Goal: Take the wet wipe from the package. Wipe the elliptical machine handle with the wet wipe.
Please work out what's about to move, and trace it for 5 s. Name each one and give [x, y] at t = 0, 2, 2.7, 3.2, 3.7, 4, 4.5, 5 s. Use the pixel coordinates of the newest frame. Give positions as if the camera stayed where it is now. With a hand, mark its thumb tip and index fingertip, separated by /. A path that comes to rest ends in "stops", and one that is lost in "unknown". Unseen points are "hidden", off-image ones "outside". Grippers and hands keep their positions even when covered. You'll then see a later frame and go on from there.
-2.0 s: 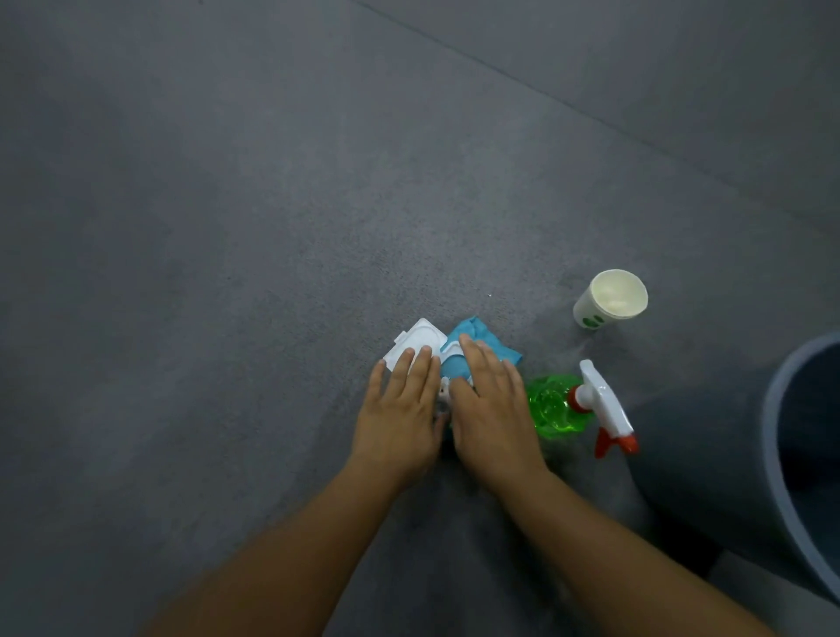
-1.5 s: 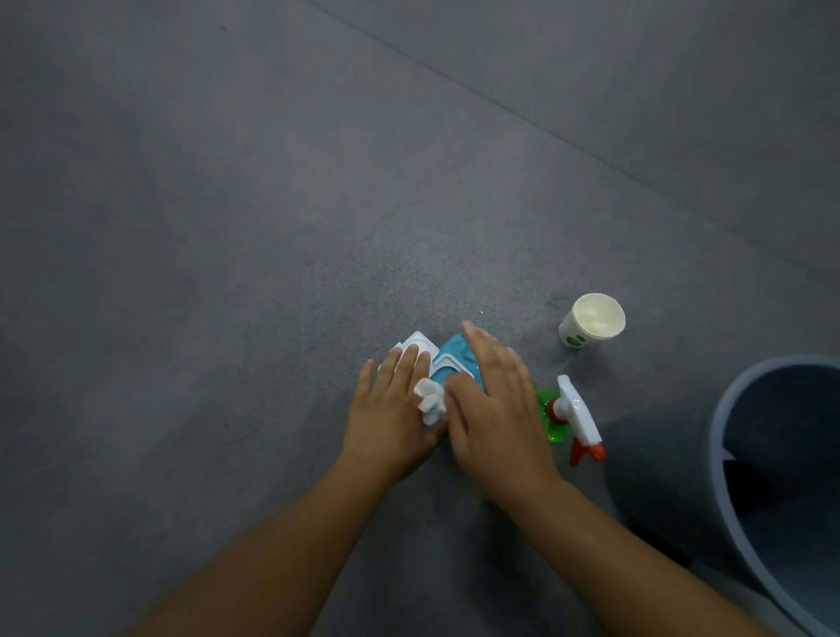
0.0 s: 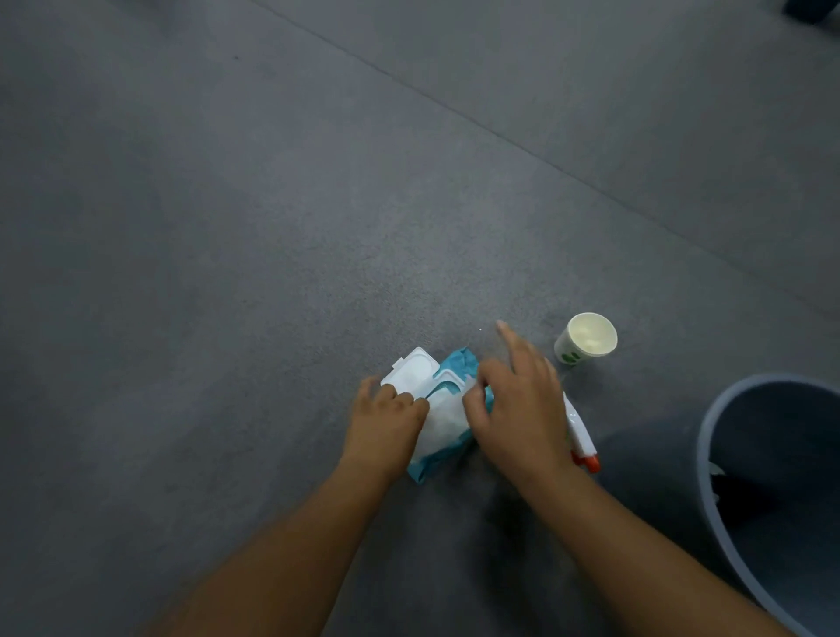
left hand: [396, 454]/[401, 442] [426, 406]/[424, 376] [401, 369]/[427, 139] unknown

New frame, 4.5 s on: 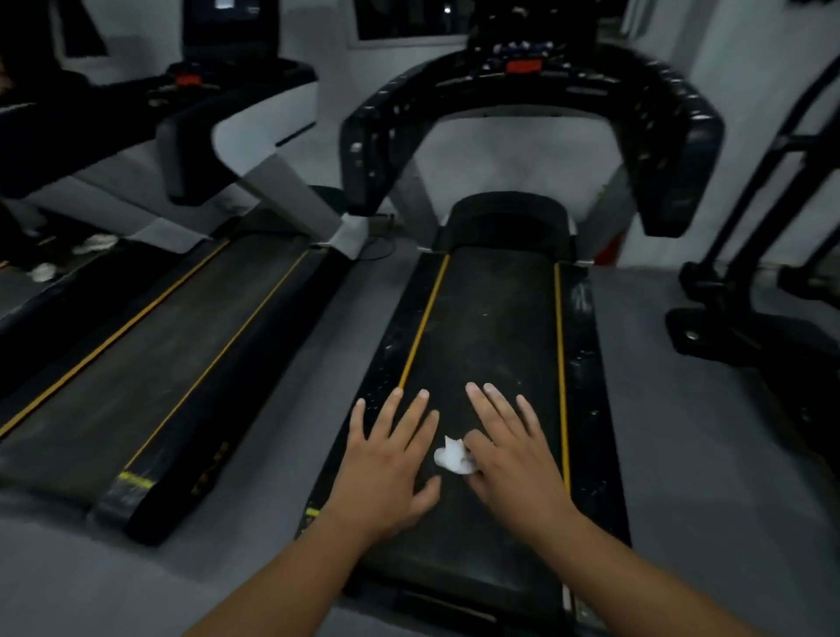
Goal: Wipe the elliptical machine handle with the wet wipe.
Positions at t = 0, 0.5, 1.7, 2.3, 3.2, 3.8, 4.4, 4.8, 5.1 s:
white wet wipe: [454, 456] [534, 317] [708, 139] [701, 143] [703, 152] [697, 174] [686, 175] [695, 173] [685, 192]
left hand: [435, 486]/[428, 428] [518, 317]/[518, 290] [666, 127]/[695, 117] [659, 138]/[703, 132] [657, 140]/[701, 138] [659, 143]/[696, 145] [662, 146]/[690, 155] stops
right hand: [464, 475]/[476, 465] [546, 331]/[547, 319] [700, 153]/[713, 144] [681, 154]/[725, 137] [680, 164]/[715, 147] [662, 178]/[692, 176] [650, 178]/[667, 174] [647, 168]/[693, 175] [642, 185]/[685, 192]

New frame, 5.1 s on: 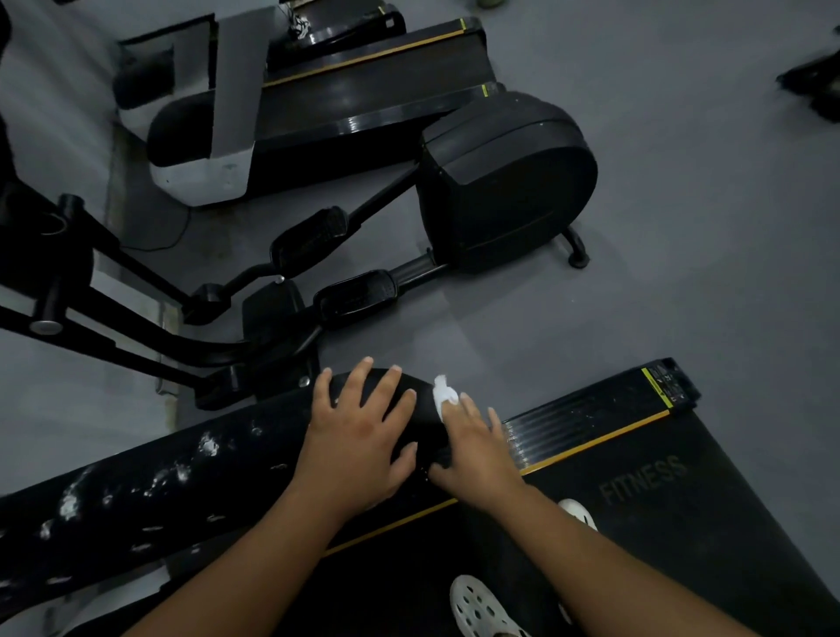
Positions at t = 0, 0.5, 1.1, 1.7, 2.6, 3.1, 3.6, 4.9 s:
white wet wipe: [445, 397] [434, 404] [394, 374] [348, 383] [337, 410] [295, 402] [311, 419] [290, 401]
left hand: [408, 449]/[397, 403] [408, 447]/[396, 401] [372, 455]/[354, 387] [328, 481]/[299, 411] [304, 515]/[274, 428] [299, 512]/[268, 426] [289, 533]/[269, 438] [241, 516]/[236, 457]
right hand: [430, 463]/[441, 397] [440, 480]/[428, 415] [397, 463]/[391, 376] [363, 452]/[348, 368] [374, 505]/[335, 418] [298, 483]/[274, 396] [325, 532]/[307, 442] [263, 489]/[285, 423]

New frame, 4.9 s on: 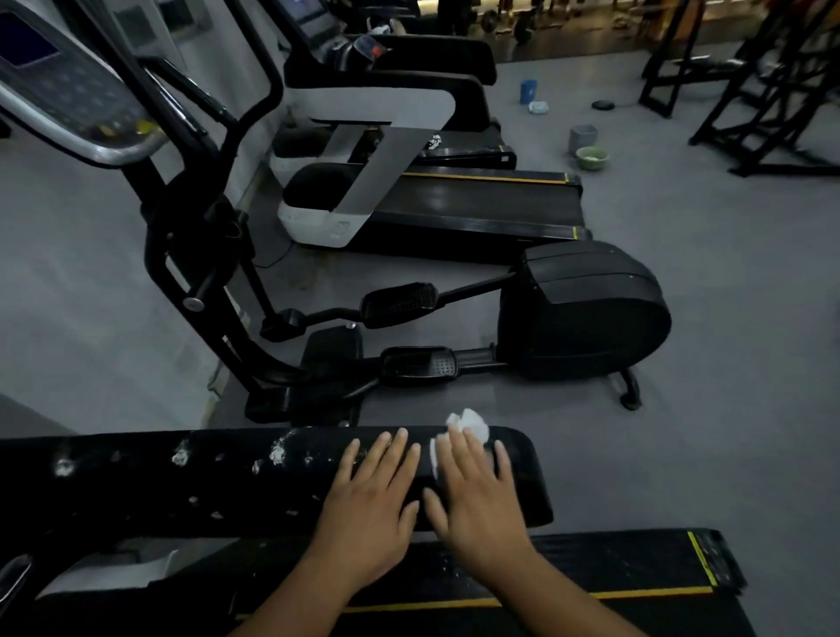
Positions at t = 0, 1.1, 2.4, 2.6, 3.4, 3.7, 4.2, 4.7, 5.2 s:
white wet wipe: [463, 433] [448, 422] [407, 448] [395, 429] [378, 447] [362, 449] [374, 453] [337, 430] [314, 459]
left hand: [411, 512]/[403, 463] [372, 515]/[371, 462] [351, 520]/[350, 464] [345, 523]/[344, 465] [321, 526]/[332, 461] [312, 532]/[318, 476] [286, 551]/[298, 468] [265, 553]/[279, 469] [253, 550]/[266, 467]
right hand: [430, 496]/[447, 450] [426, 465]/[422, 425] [392, 529]/[394, 466] [361, 486]/[377, 426] [369, 514]/[363, 472] [331, 521]/[343, 472] [359, 498]/[372, 450] [299, 477]/[321, 430] [302, 536]/[308, 477]

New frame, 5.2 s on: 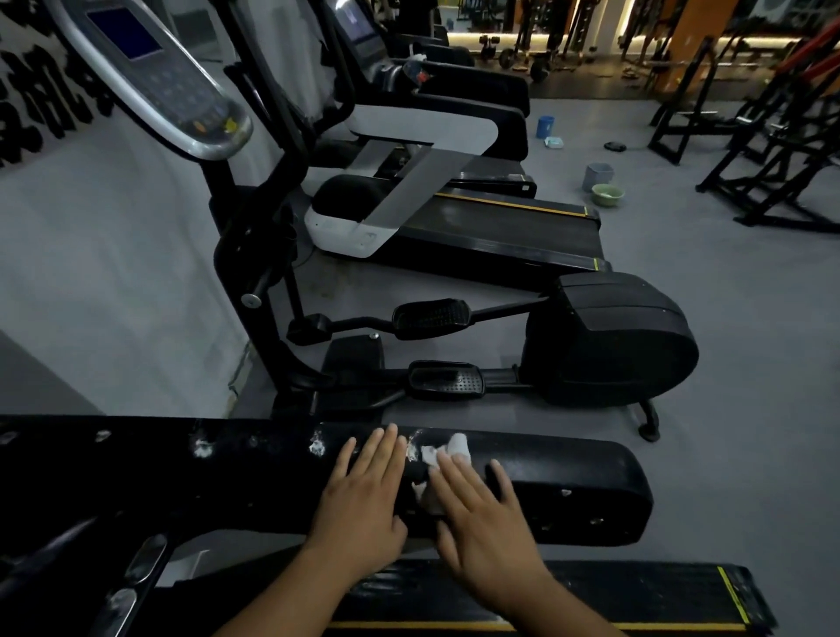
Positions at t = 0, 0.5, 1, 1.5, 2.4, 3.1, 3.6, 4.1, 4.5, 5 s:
white wet wipe: [444, 458] [452, 436] [437, 435] [443, 452] [418, 426] [424, 430] [384, 450] [386, 445] [372, 438] [321, 415]
left hand: [389, 543]/[388, 463] [389, 537]/[392, 454] [392, 527]/[388, 459] [378, 525]/[369, 475] [346, 501]/[367, 424] [339, 520]/[359, 455] [322, 531]/[338, 476] [276, 549]/[302, 468] [272, 494]/[279, 418] [268, 492]/[275, 415]
right hand: [440, 533]/[436, 476] [446, 473]/[451, 437] [421, 492]/[428, 456] [425, 495]/[437, 473] [387, 451]/[408, 419] [397, 462]/[417, 439] [358, 521]/[372, 475] [371, 488]/[389, 451] [352, 477]/[374, 446] [280, 457]/[310, 415]

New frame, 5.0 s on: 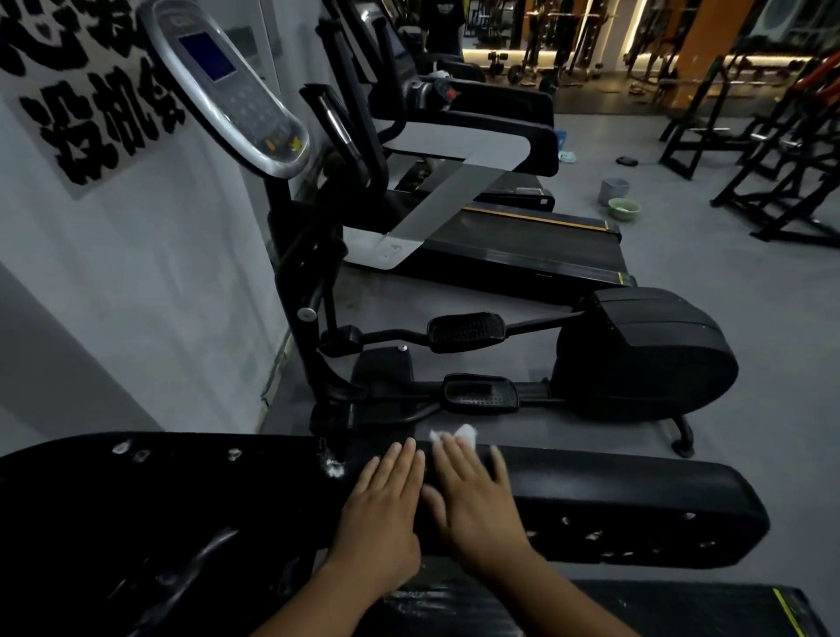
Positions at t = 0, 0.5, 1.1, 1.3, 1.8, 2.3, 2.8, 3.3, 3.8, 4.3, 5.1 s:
white wet wipe: [455, 437] [443, 468] [431, 444] [429, 462] [409, 443] [365, 466] [370, 459] [339, 449] [328, 443] [383, 466] [403, 458]
left hand: [410, 515]/[417, 438] [374, 575]/[388, 490] [379, 522]/[385, 440] [345, 574]/[359, 485] [343, 528]/[354, 444] [329, 539]/[316, 446] [299, 581]/[301, 475] [303, 536]/[297, 444] [307, 569]/[302, 487] [318, 592]/[330, 497] [348, 531]/[345, 455]
right hand: [428, 480]/[436, 437] [435, 536]/[434, 493] [410, 484]/[421, 451] [419, 510]/[427, 468] [381, 482]/[403, 457] [335, 556]/[355, 491] [368, 516]/[371, 459] [330, 501]/[334, 449] [311, 525]/[311, 456] [388, 551]/[382, 480] [398, 510]/[407, 457]

